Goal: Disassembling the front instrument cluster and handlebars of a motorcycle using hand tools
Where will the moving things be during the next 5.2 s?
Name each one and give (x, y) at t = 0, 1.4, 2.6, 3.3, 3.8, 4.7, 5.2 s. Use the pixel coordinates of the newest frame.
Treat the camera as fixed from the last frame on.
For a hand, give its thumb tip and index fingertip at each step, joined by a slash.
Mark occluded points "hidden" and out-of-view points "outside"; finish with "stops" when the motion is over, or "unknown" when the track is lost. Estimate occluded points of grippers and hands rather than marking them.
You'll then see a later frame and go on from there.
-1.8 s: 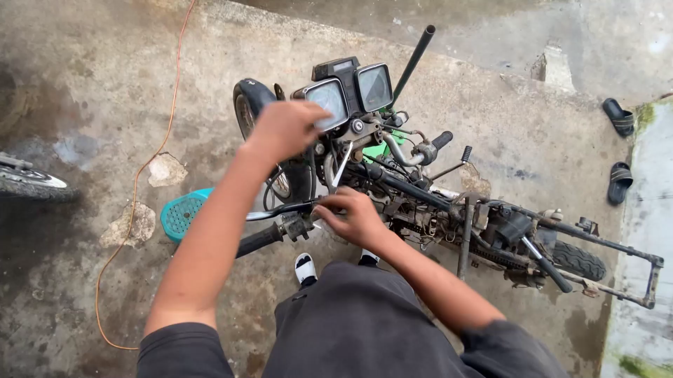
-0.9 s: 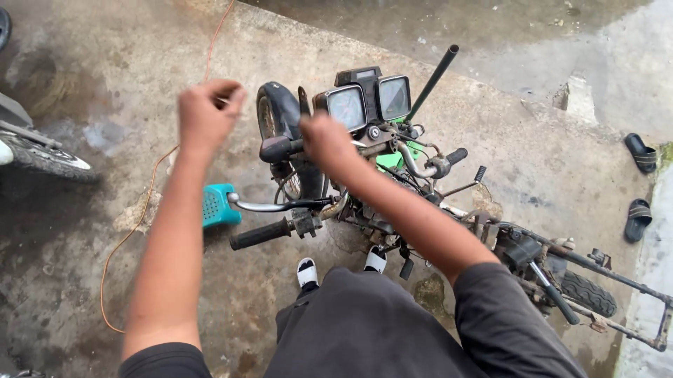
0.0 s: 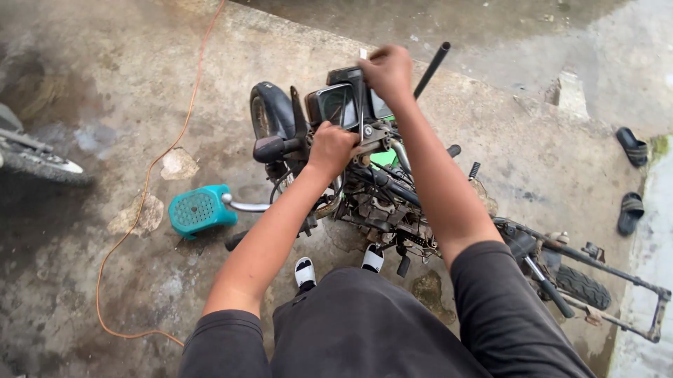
L-shaped socket wrench: (361, 102) hidden hidden (367, 173) (364, 113) (365, 179) (359, 108)
left hand: (360, 151)/(356, 141) (272, 130)/(275, 122) (315, 144)/(310, 142) (350, 149)/(355, 145) (338, 146)/(337, 148) (346, 153)/(351, 146) (341, 155)/(339, 145)
right hand: (354, 63)/(365, 59) (297, 85)/(296, 93) (310, 78)/(311, 80) (378, 214)/(382, 202) (369, 78)/(378, 73) (376, 225)/(371, 218) (359, 79)/(368, 81)

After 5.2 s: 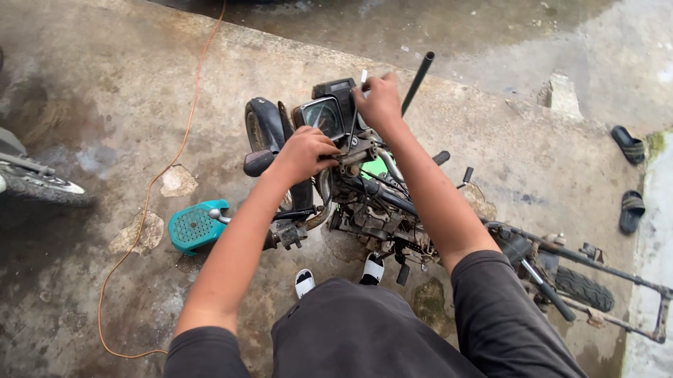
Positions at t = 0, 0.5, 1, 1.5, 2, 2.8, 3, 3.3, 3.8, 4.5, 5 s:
L-shaped socket wrench: (354, 118) (327, 174) (356, 172) (372, 148) (408, 139) outside outside outside outside (370, 270) (348, 191)
small steel bolt: hidden hidden hidden (363, 142) (294, 139) outside outside outside outside hidden hidden
left hand: (338, 164)/(336, 154) (277, 129)/(280, 113) (342, 161)/(347, 153) (356, 150)/(364, 142) (294, 140)/(299, 130) outside outside outside outside (303, 277)/(303, 268) (314, 207)/(311, 187)
right hand: (353, 89)/(362, 91) (293, 209)/(301, 207) (355, 182)/(358, 174) (373, 148)/(378, 166) (402, 130)/(397, 150) outside outside outside outside (357, 227)/(348, 232) (346, 177)/(340, 180)

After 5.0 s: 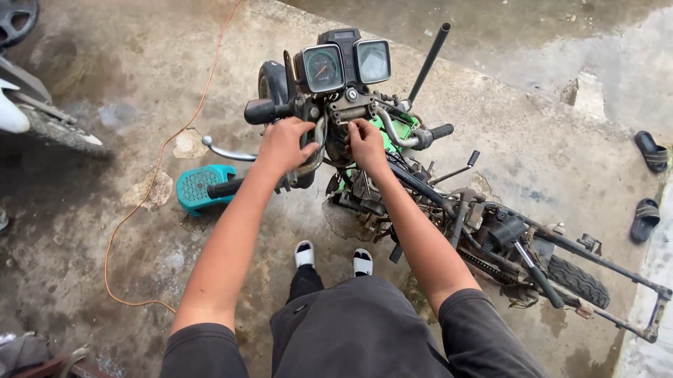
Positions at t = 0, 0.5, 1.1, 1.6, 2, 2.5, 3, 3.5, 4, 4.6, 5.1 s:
L-shaped socket wrench: (351, 139) (339, 159) (345, 133) hidden hidden hidden (361, 120) (362, 130) (363, 131) (384, 128) (401, 125)
left hand: (316, 147)/(314, 127) (317, 126)/(322, 112) (319, 113)/(321, 111) (344, 124)/(343, 122) (341, 127)/(341, 125) (343, 127)/(344, 120) (347, 130)/(345, 123) (349, 127)/(345, 120) (345, 126)/(343, 122) (337, 110)/(347, 94) (301, 127)/(303, 126)
right hand: (350, 124)/(344, 127) (342, 115)/(335, 122) (345, 123)/(347, 129) (352, 125)/(351, 122) (345, 116)/(354, 122) (348, 108)/(355, 117) (365, 126)/(363, 138) (370, 132)/(375, 149) (364, 128)/(368, 143) (341, 117)/(346, 122) (340, 121)/(353, 124)

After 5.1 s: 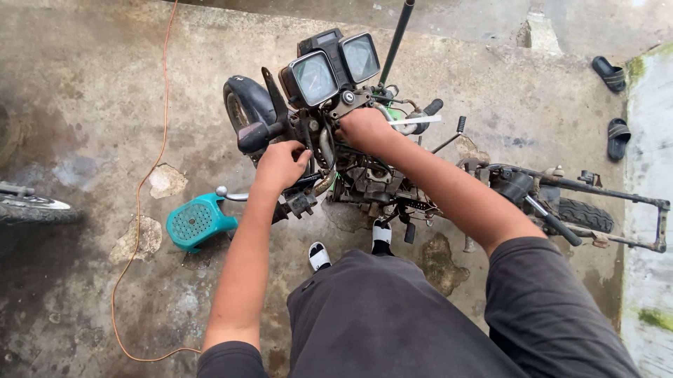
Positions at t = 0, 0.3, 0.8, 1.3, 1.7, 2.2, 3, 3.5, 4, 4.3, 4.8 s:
L-shaped socket wrench: (402, 122) (401, 118) (399, 112) (391, 97) (392, 99) (392, 102) hidden hidden hidden hidden hidden

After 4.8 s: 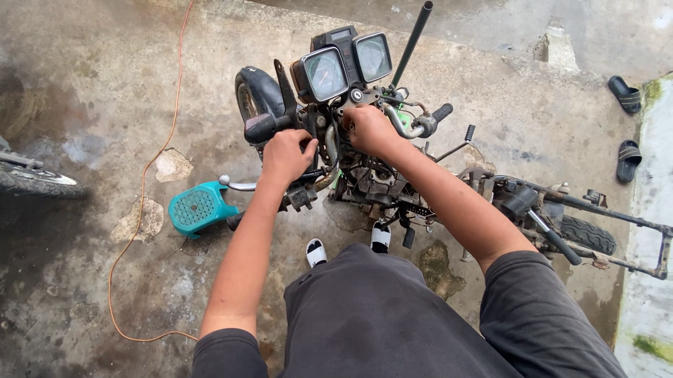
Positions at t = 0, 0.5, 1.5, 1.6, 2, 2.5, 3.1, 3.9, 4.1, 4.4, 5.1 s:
L-shaped socket wrench: hidden hidden hidden hidden hidden (410, 152) hidden hidden (411, 143) (415, 130) (415, 145)
grey metal handlebar clamp: hidden hidden hidden hidden hidden hidden hidden (349, 121) (351, 119) (354, 107) (356, 124)
small steel bolt: hidden hidden (357, 130) hidden hidden hidden hidden hidden hidden (386, 99) (382, 114)
left hand: (314, 139)/(311, 140) (313, 140)/(311, 141) (313, 140)/(310, 141) (313, 141)/(310, 141) (338, 135)/(329, 117) (351, 137)/(347, 103) (352, 132)/(343, 101) (359, 129)/(346, 101) (363, 127)/(347, 98) (364, 112)/(348, 86) (366, 137)/(354, 104)
right hand: (349, 131)/(347, 128) (347, 135)/(348, 124) (349, 132)/(349, 124) (347, 133)/(350, 124) (351, 120)/(351, 113) (404, 113)/(396, 114) (373, 118)/(380, 101) (381, 109)/(384, 103) (383, 106)/(383, 101) (386, 93)/(382, 94) (384, 114)/(381, 114)

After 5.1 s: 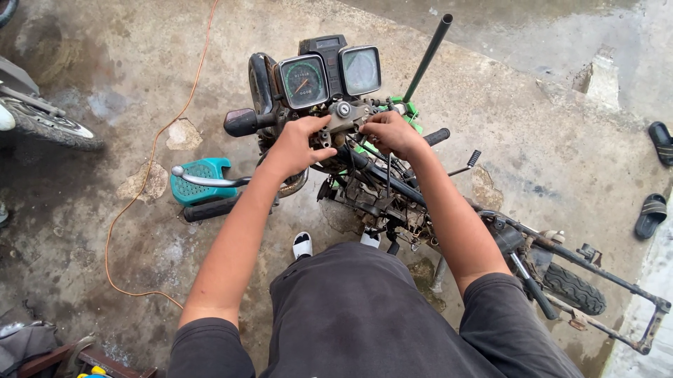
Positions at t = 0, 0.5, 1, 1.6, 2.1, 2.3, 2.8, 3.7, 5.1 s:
L-shaped socket wrench: (389, 168) (389, 177) (296, 215) outside outside outside outside outside outside
grey metal handlebar clamp: (325, 138) (323, 140) (227, 193) outside outside outside outside outside outside
small steel bolt: (361, 130) hidden hidden outside outside outside outside hidden hidden
left hand: (335, 152)/(330, 116) (332, 154)/(316, 116) (239, 208)/(204, 171) outside outside outside outside outside outside
right hand: (362, 131)/(360, 130) (363, 139)/(358, 138) (249, 180)/(243, 180) outside outside outside outside outside outside

